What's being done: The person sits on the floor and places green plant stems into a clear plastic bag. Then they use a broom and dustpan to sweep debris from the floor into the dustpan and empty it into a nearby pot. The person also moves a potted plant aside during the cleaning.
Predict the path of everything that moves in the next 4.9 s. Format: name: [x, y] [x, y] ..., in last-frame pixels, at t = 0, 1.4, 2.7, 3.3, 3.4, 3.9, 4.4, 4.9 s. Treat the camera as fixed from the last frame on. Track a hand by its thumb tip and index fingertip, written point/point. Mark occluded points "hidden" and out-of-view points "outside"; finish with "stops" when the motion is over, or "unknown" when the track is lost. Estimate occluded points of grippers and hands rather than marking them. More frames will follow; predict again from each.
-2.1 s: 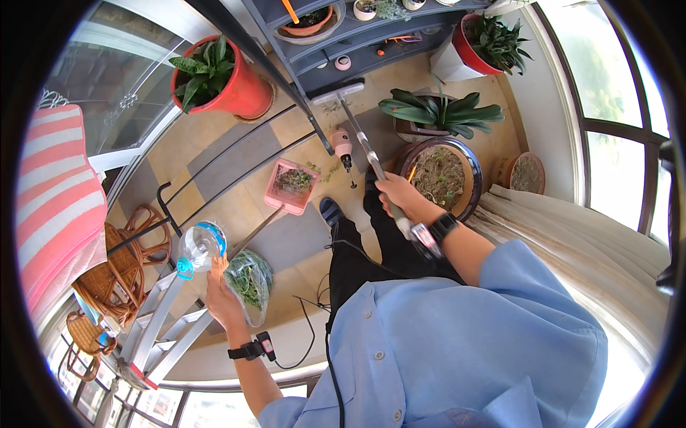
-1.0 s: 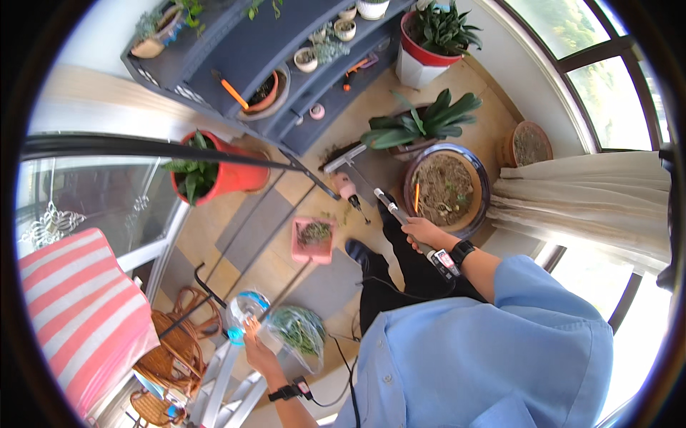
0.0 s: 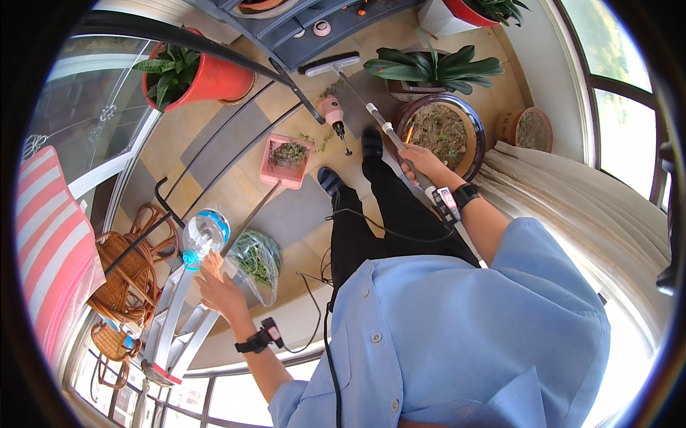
long-handled broom: [372, 109] [388, 135] [388, 144] [382, 135] [376, 131] [388, 163] [383, 161] [379, 191]
pink spray bottle with black nozzle: [332, 112] [335, 122] [361, 40] stops
left hand: [220, 273]/[202, 267] [344, 148]/[346, 151] [346, 44]/[344, 47] [346, 44]/[342, 33] [328, 74]/[324, 66] [250, 238]/[237, 220] [227, 274]/[204, 267] [234, 278]/[225, 265]
right hand: [401, 154]/[399, 156] [430, 197]/[427, 187] [429, 205]/[425, 197] [416, 192]/[413, 184] [404, 186]/[403, 177] [412, 210]/[411, 205] [394, 191]/[394, 199] [391, 222]/[388, 228]

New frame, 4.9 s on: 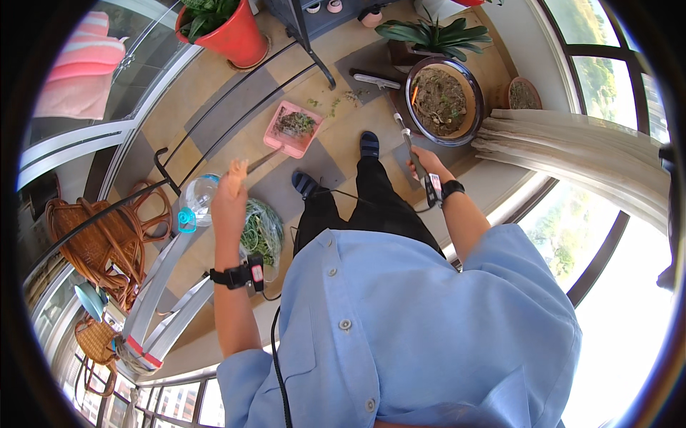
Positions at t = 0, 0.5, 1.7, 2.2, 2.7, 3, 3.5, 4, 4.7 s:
long-handled broom: [398, 118] [363, 141] [348, 141] [328, 162] [364, 141] [363, 140] [352, 144] stops
pink long-handled dustpan: [293, 131] [299, 141] [293, 139] [291, 143] [285, 150] [275, 175] [263, 219] [264, 237] [265, 251]
left hand: [243, 185]/[233, 170] [262, 190]/[257, 173] [241, 190]/[234, 174] [240, 200]/[234, 186] [231, 227]/[225, 225] [235, 344]/[221, 339] [304, 406]/[301, 405] [308, 387]/[308, 385] [214, 372]/[215, 372]
right hand: [411, 149]/[409, 157] [367, 165]/[366, 170] [367, 170]/[366, 178] [362, 195]/[356, 190] [390, 160]/[391, 167] [389, 144]/[393, 153] [369, 140]/[378, 146] [360, 139]/[372, 147] [376, 147]/[386, 155]

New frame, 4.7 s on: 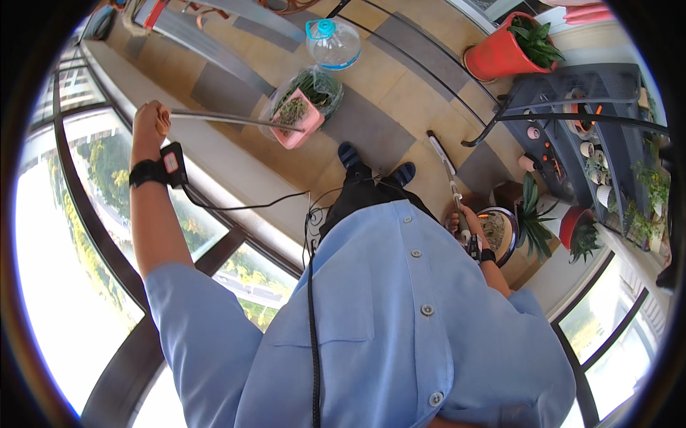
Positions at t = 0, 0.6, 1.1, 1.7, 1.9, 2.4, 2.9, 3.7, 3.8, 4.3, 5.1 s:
long-handled broom: [452, 182] [451, 181] [451, 182] [462, 173] [465, 140] [444, 146] [461, 184] [462, 201] [463, 195] [420, 175] [446, 191]
pink long-handled dustpan: [295, 120] [304, 135] [306, 142] [344, 134] [379, 127] [420, 120] [425, 117] [433, 124] [431, 126] [421, 124] [416, 136]
left hand: [159, 101]/[159, 103] [175, 79]/[175, 82] [175, 75]/[173, 78] [161, 84]/[160, 67] [179, 83]/[178, 57] [273, 79]/[267, 42] [355, 75]/[362, 38] [416, 91]/[438, 88] [416, 93]/[436, 94] [420, 93]/[439, 94] [415, 86]/[431, 82]
right hand: [460, 203]/[457, 213] [460, 202]/[456, 211] [458, 201]/[454, 210] [460, 199]/[458, 203] [459, 172]/[457, 174] [433, 189]/[431, 191] [451, 234]/[451, 233] [435, 242]/[427, 245] [436, 222]/[429, 226] [394, 221]/[386, 222] [418, 218]/[409, 221]

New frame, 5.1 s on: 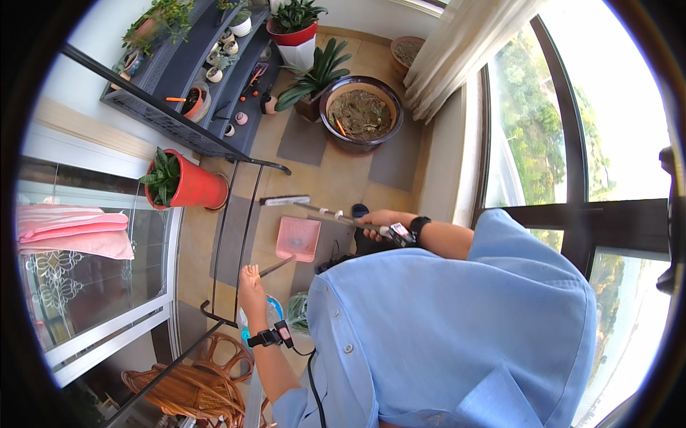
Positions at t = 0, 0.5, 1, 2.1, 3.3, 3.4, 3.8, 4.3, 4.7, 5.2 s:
long-handled broom: [324, 211] [347, 194] [350, 201] [352, 201] [351, 200] [350, 201] [340, 200] [344, 202] [346, 202] [346, 197]
pink long-handled dustpan: [298, 240] [293, 230] [288, 228] stops
left hand: [257, 278]/[247, 267] [249, 278]/[234, 270] [242, 267]/[220, 257] [124, 294]/[119, 263] [177, 277]/[173, 256] [180, 274]/[176, 254] [195, 258]/[191, 242] [189, 276]/[181, 260] [162, 315]/[150, 296] [175, 288]/[132, 270]
right hand: [359, 223]/[365, 230] [366, 212]/[370, 217] [366, 209]/[366, 216] [370, 208]/[370, 219] [372, 213]/[372, 222] [372, 212]/[372, 222] [350, 204]/[352, 212] [371, 210]/[370, 218] [370, 210]/[371, 219] [363, 206]/[367, 214]

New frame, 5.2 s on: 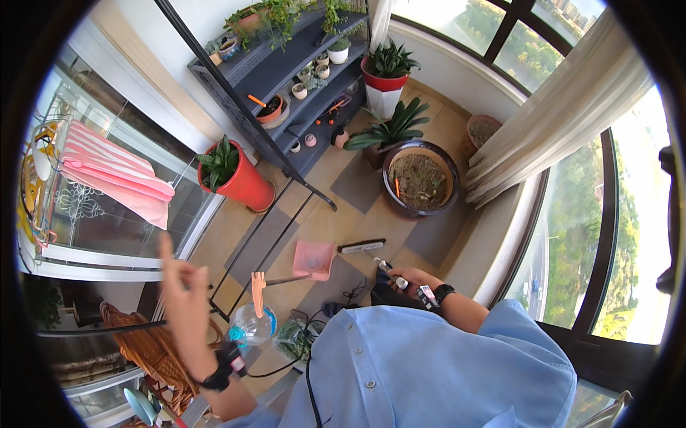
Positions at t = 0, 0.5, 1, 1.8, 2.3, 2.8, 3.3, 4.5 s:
long-handled broom: [376, 258] [379, 244] [385, 254] [371, 256] [356, 252] [348, 244] [338, 240] [339, 273]
pink long-handled dustpan: [313, 261] [314, 260] [312, 260] [303, 271] [302, 259] [327, 236] [332, 239] [332, 239]
left hand: [196, 281]/[163, 249] [267, 306]/[248, 298] [275, 294]/[268, 295] [278, 306]/[276, 310] [286, 289]/[282, 292] [312, 262]/[311, 265] [274, 251]/[276, 246] [200, 189]/[201, 185]
right hand: [389, 272]/[389, 280] [402, 271]/[401, 274] [413, 280]/[412, 287] [405, 275]/[410, 281] [389, 265]/[389, 271] [360, 260]/[360, 265] [343, 270]/[336, 272] [320, 332]/[327, 333]

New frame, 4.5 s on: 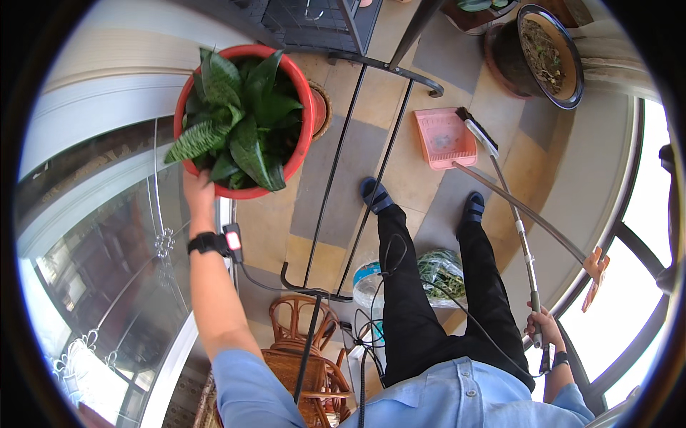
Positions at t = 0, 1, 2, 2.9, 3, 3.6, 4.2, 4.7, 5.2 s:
long-handled broom: [514, 214] [516, 223] [522, 232] [576, 244] [580, 237] [451, 157] [330, 94] [335, 84] [343, 70]
pink long-handled dustpan: [446, 139] [446, 139] [446, 139] [445, 141] [443, 145] [406, 164] stops
tall red pot with leafy plant: [249, 121] [231, 176] [247, 192] stops
left hand: [206, 170]/[203, 160] [218, 241]/[218, 244] [249, 278]/[257, 278] [528, 292]/[526, 260] [510, 310]/[511, 282] [485, 333]/[461, 320] [503, 311]/[485, 311] [490, 320]/[473, 318] [490, 321]/[473, 319]
right hand: [533, 315]/[529, 305] [530, 316]/[525, 306] [529, 315]/[524, 308] [580, 309]/[580, 309] [589, 306]/[589, 304] [539, 205]/[528, 193] [397, 112]/[390, 112] [417, 97]/[415, 99] [427, 89]/[430, 94]

